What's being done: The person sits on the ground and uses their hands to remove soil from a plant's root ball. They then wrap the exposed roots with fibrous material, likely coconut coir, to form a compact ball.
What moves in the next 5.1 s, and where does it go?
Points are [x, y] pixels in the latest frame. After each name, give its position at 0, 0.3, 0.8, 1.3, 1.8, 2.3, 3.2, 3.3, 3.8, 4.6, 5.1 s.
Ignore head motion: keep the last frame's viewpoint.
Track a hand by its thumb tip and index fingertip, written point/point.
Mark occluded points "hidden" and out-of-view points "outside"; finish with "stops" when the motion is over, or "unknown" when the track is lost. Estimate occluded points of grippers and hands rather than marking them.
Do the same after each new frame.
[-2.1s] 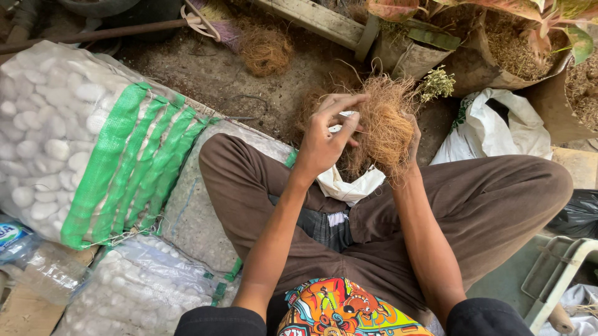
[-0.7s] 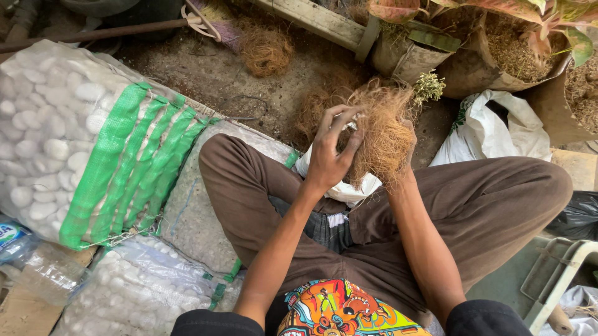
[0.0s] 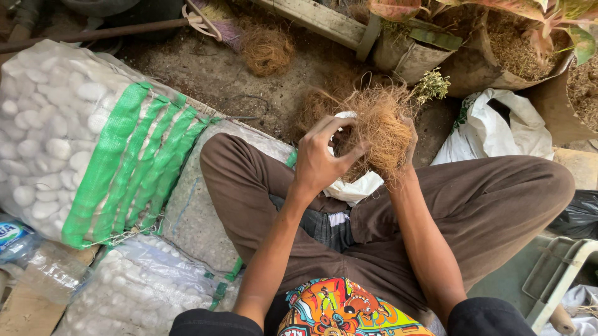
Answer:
small plant with coir-wrapped root ball: [381, 133] [382, 132] [381, 133] [380, 135] [379, 135] [383, 133] [381, 133] [382, 134] [346, 124] [371, 127] [370, 132]
left hand: [363, 144]/[352, 128] [351, 133]/[349, 121] [365, 146]/[358, 117] [368, 149]/[363, 119] [349, 136]/[356, 124] [368, 144]/[370, 118] [360, 147]/[367, 119] [360, 150]/[365, 120] [321, 134]/[318, 113] [341, 134]/[328, 110] [336, 145]/[349, 113]
right hand: [404, 115]/[378, 104] [403, 113]/[379, 108] [399, 117]/[380, 112] [398, 117]/[377, 112] [397, 115]/[374, 111] [385, 125]/[376, 119] [403, 123]/[381, 117] [403, 121]/[379, 116] [399, 112]/[377, 98] [383, 123]/[367, 117] [401, 127]/[372, 111]

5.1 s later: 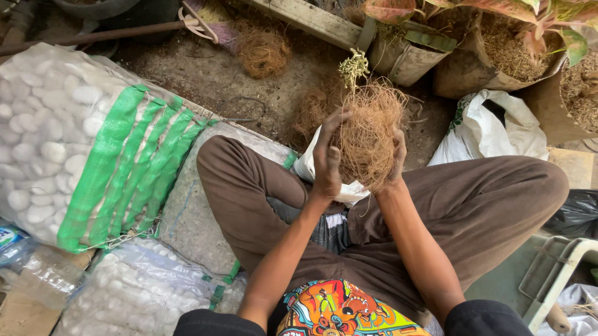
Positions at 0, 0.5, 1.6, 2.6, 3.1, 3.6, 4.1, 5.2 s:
small plant with coir-wrapped root ball: [367, 135] [365, 142] [357, 149] [353, 199] [364, 198] [360, 205] [367, 216] [377, 208]
left hand: [334, 148]/[346, 117] [353, 157]/[349, 135] [365, 164]/[351, 133] [356, 199]/[357, 175] [345, 203]/[365, 170] [347, 210]/[353, 176] [350, 231]/[367, 206] [373, 210]/[370, 168]
right hand: [398, 130]/[369, 115] [379, 145]/[372, 133] [370, 159]/[357, 132] [352, 229]/[367, 187] [359, 211]/[372, 184] [376, 224]/[367, 202] [375, 233]/[376, 213] [397, 185]/[381, 164]

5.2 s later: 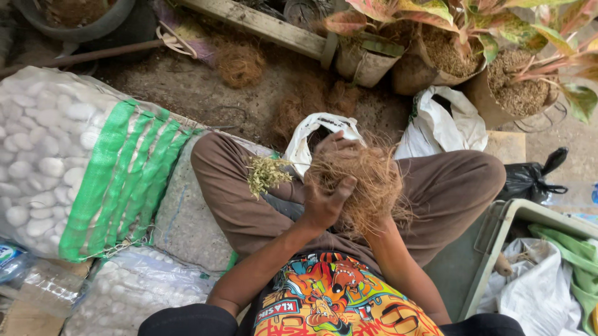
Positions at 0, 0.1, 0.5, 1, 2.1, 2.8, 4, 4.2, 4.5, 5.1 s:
small plant with coir-wrapped root ball: [356, 185] [360, 185] [360, 177] [371, 167] [353, 178] [359, 175] [348, 193] [368, 193] [350, 191] [342, 194]
left hand: [354, 181]/[348, 148] [355, 182]/[351, 155] [348, 177]/[344, 161] [365, 190]/[343, 141] [346, 181]/[338, 168] [358, 177]/[341, 147] [321, 202]/[328, 154] [311, 205]/[317, 151] [339, 207]/[329, 151] [337, 178]/[340, 175]
right hand: [370, 166]/[355, 151] [380, 165]/[365, 146] [380, 206]/[394, 152] [391, 163]/[385, 149] [381, 170]/[375, 146] [383, 168]/[374, 157] [385, 188]/[372, 172] [396, 182]/[373, 160] [379, 184]/[366, 168] [367, 194]/[357, 173]

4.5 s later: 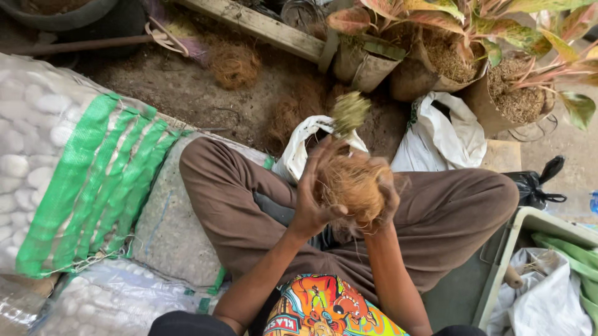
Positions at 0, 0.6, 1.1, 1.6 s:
small plant with coir-wrapped root ball: [351, 187] [343, 191] [332, 197] [370, 141]
left hand: [341, 203]/[330, 143] [338, 173]/[340, 170] [325, 176]/[324, 165] [366, 137]/[335, 105]
right hand: [382, 180]/[367, 162] [369, 190]/[358, 168] [344, 197]/[342, 182] [406, 139]/[394, 114]

